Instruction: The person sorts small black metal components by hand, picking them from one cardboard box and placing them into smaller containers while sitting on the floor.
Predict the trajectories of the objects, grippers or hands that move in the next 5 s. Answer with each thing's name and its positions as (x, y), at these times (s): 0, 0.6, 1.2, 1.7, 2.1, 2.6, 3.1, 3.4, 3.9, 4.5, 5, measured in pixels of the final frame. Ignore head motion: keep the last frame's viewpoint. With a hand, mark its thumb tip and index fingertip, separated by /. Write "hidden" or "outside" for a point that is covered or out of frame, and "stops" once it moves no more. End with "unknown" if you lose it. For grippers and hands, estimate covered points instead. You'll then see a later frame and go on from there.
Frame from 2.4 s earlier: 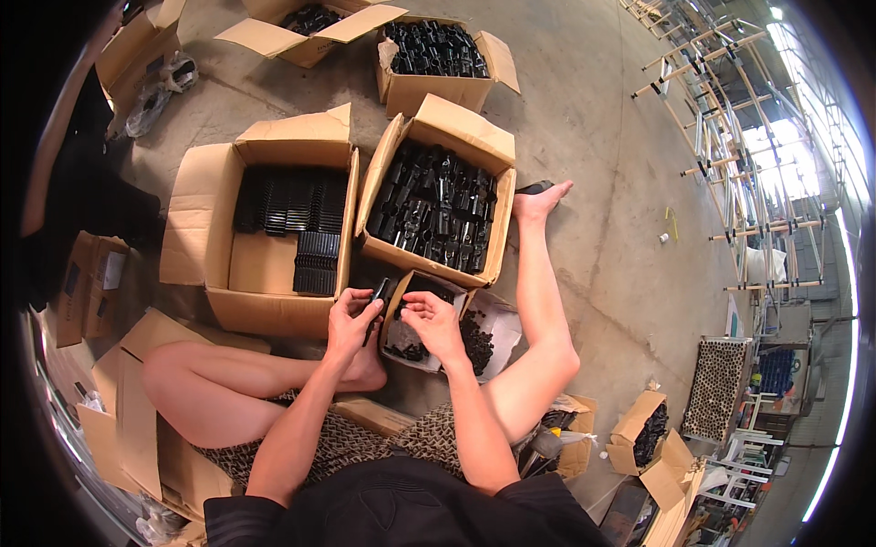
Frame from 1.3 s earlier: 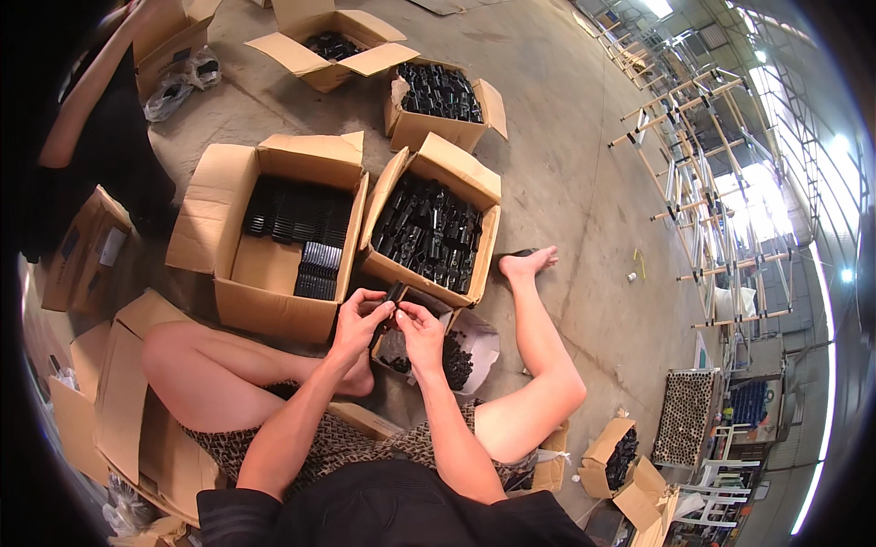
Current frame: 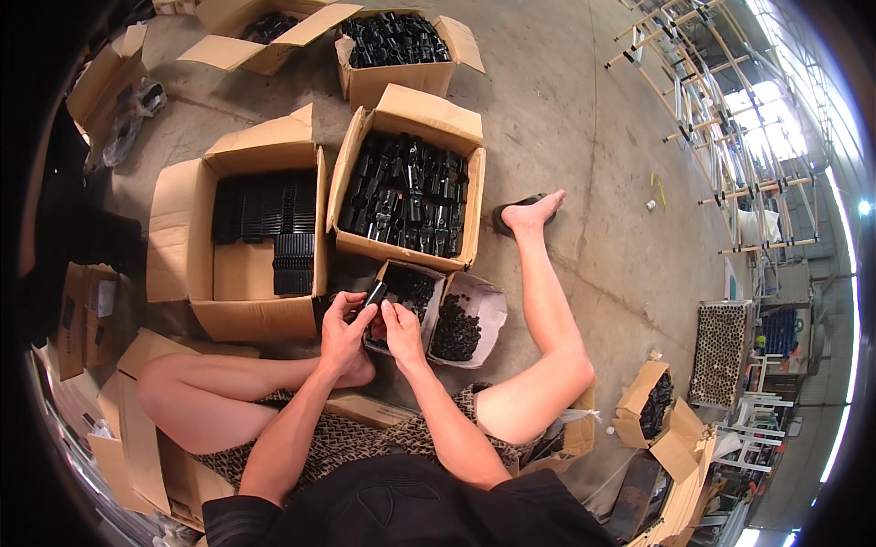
black metal pipe clamp: (374, 298) (374, 297) (375, 298) (376, 297) (394, 284) (411, 213) (437, 192) (428, 185) hidden hidden hidden
left hand: (372, 308)/(365, 298) (372, 307)/(367, 298) (373, 307)/(369, 300) (372, 306)/(366, 299) (383, 323)/(377, 288) (296, 267)/(290, 251) (287, 263)/(277, 262) (277, 264)/(276, 265) (280, 266)/(277, 265) (279, 264)/(276, 261) (267, 258)/(258, 260)
right hand: (384, 303)/(375, 311) (385, 303)/(380, 313) (387, 304)/(381, 312) (386, 302)/(376, 317) (386, 297)/(380, 300) (400, 219)/(411, 225) (423, 197)/(442, 192) (413, 185)/(436, 183) (430, 204)/(440, 212) (447, 248)/(451, 243) (404, 307)/(406, 298)

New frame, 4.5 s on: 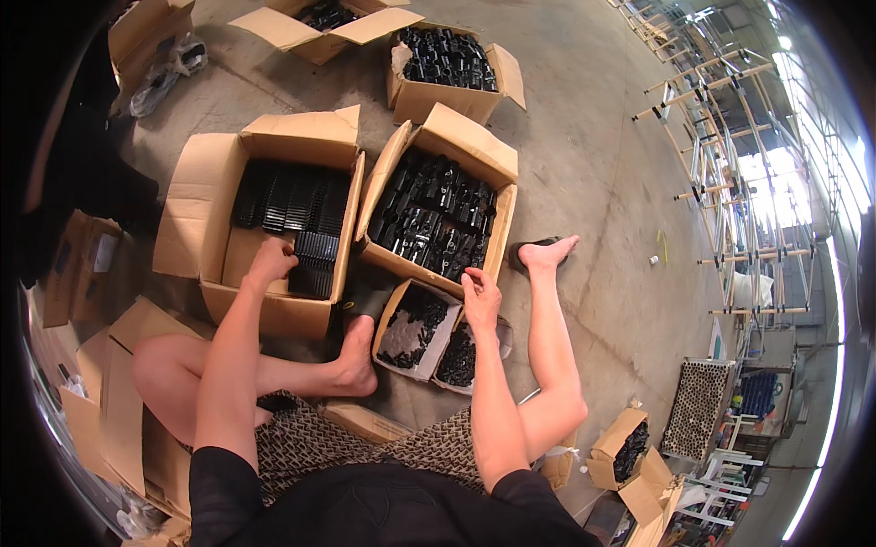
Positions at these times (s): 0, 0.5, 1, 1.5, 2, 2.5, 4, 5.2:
black metal pipe clamp: (292, 260) (284, 253) (276, 221) (373, 327) (377, 335) (376, 326) (367, 322) (385, 306)
left hand: (293, 260)/(290, 255) (281, 250)/(271, 250) (286, 230)/(275, 217) (382, 333)/(375, 329) (391, 335)/(384, 329) (379, 338)/(370, 318) (373, 331)/(368, 307) (377, 319)/(378, 287)
right hand: (466, 276)/(469, 271) (413, 325)/(416, 317) (403, 337)/(404, 335) (409, 340)/(413, 328) (395, 321)/(390, 328) (392, 325)/(384, 335) (374, 326)/(376, 316) (400, 313)/(392, 301)

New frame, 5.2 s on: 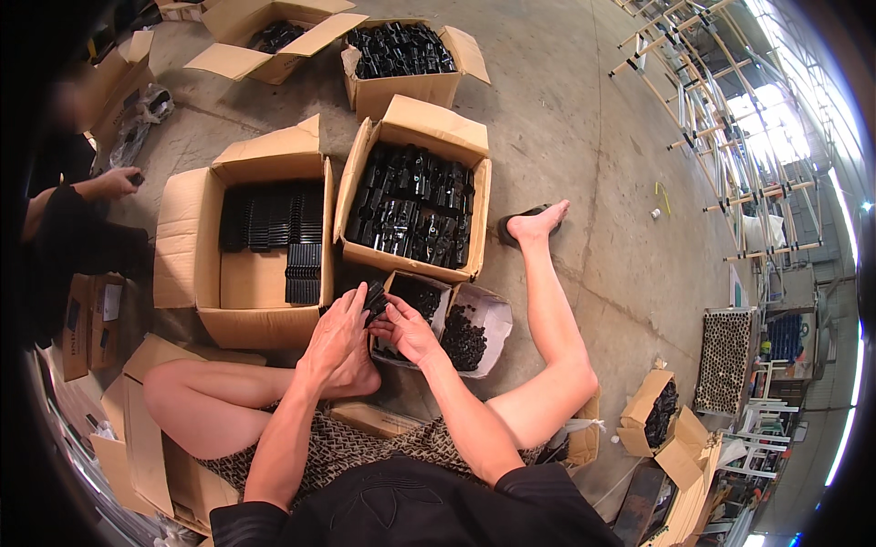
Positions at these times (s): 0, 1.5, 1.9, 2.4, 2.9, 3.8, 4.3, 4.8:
black metal pipe clamp: (374, 302) (373, 299) (379, 300) (378, 296) (372, 298) (376, 300) (360, 306) (375, 320)
left hand: (366, 316)/(362, 284) (365, 313)/(365, 289) (368, 315)/(368, 287) (367, 311)/(368, 286) (365, 308)/(365, 286) (367, 315)/(369, 289) (352, 325)/(353, 299) (378, 332)/(379, 305)
right hand: (391, 307)/(383, 296) (378, 307)/(376, 296) (390, 301)/(383, 294) (385, 299)/(380, 292) (393, 299)/(382, 297) (391, 298)/(383, 295) (371, 303)/(364, 300) (385, 303)/(378, 313)

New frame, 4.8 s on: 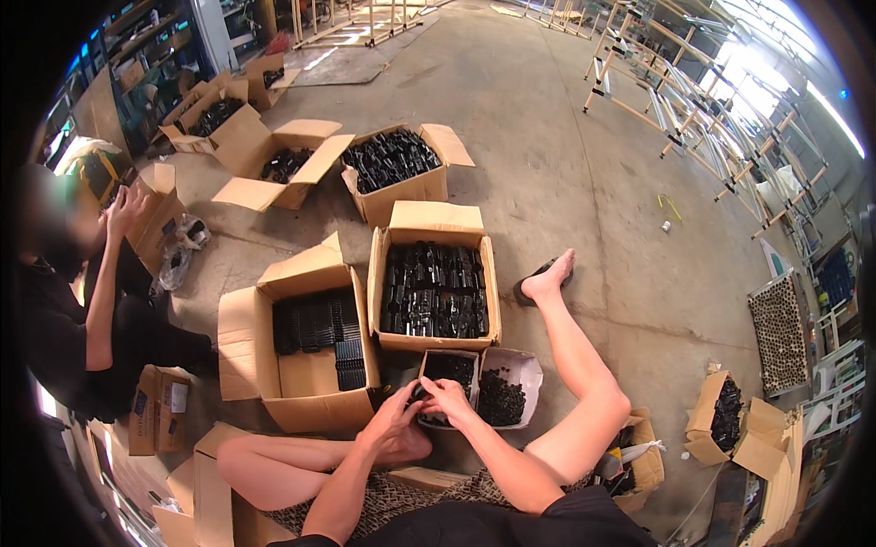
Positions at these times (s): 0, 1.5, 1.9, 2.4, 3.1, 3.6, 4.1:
black metal pipe clamp: (418, 394) (389, 394) (399, 390) (407, 383) stops
left hand: (421, 403)/(418, 381) (384, 380)/(387, 384) (395, 384)/(397, 383) (401, 384)/(402, 385) stops
right hand: (423, 378)/(421, 389) (478, 377)/(489, 378) (433, 381)/(433, 382) (422, 384)/(422, 380) stops

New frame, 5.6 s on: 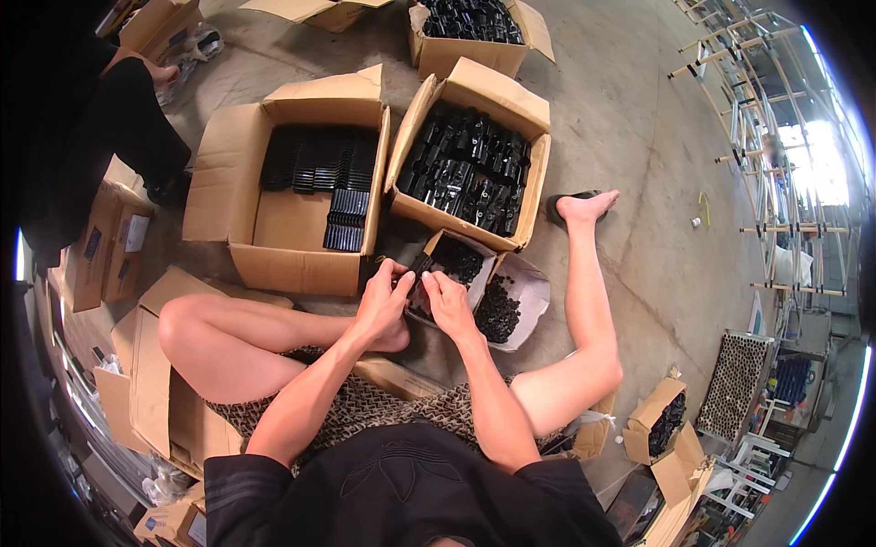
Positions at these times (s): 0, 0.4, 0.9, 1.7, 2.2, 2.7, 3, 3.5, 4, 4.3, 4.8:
black metal pipe clamp: (419, 271) (419, 272) (407, 283) (403, 278) (409, 269) (424, 259) (420, 256) (424, 262) (419, 269) (405, 282) (398, 272)
left hand: (410, 273)/(404, 272) (410, 278)/(404, 278) (405, 280)/(408, 280) (397, 287)/(393, 270) (406, 279)/(409, 249) (407, 270)/(415, 251) (403, 267)/(409, 249) (407, 271)/(415, 254) (417, 279)/(412, 263) (409, 272)/(407, 271) (402, 262)/(401, 262)
right hand: (424, 278)/(427, 283) (422, 280)/(424, 288) (412, 305)/(409, 276) (455, 261)/(457, 258) (424, 260)/(427, 251) (456, 261)/(453, 245) (436, 271)/(435, 255) (438, 274)/(442, 258) (433, 267)/(438, 258) (508, 266)/(510, 264) (509, 281)/(514, 280)

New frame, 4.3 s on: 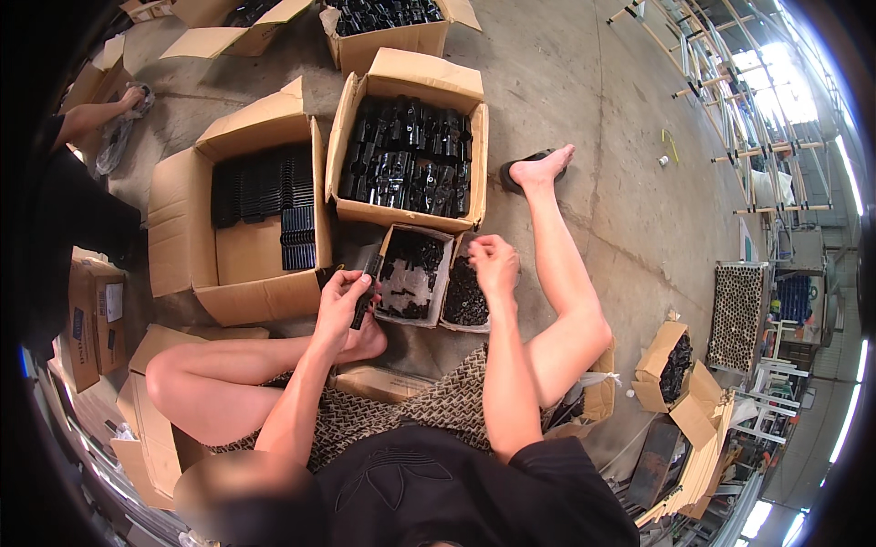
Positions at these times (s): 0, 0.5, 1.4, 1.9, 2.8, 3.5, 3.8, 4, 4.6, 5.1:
black metal pipe clamp: (365, 287) (356, 278) (357, 277) (363, 275) (372, 262) (394, 253) (456, 162) (449, 184) (444, 183) hidden
left hand: (366, 277)/(366, 276) (357, 268)/(357, 268) (354, 266)/(353, 266) (358, 273)/(354, 270) (370, 272)/(364, 269) (384, 288)/(367, 252) (286, 225)/(280, 217) (281, 235)/(278, 235) (285, 241)/(283, 242) (278, 244)/(267, 240)
right hand: (468, 246)/(470, 244) (477, 260)/(482, 257) (372, 273)/(372, 265) (370, 266)/(375, 273) (381, 268)/(386, 274) (391, 248)/(391, 251) (439, 163)/(454, 170) (434, 193)/(445, 196) (436, 192)/(447, 167) (445, 201)/(457, 186)

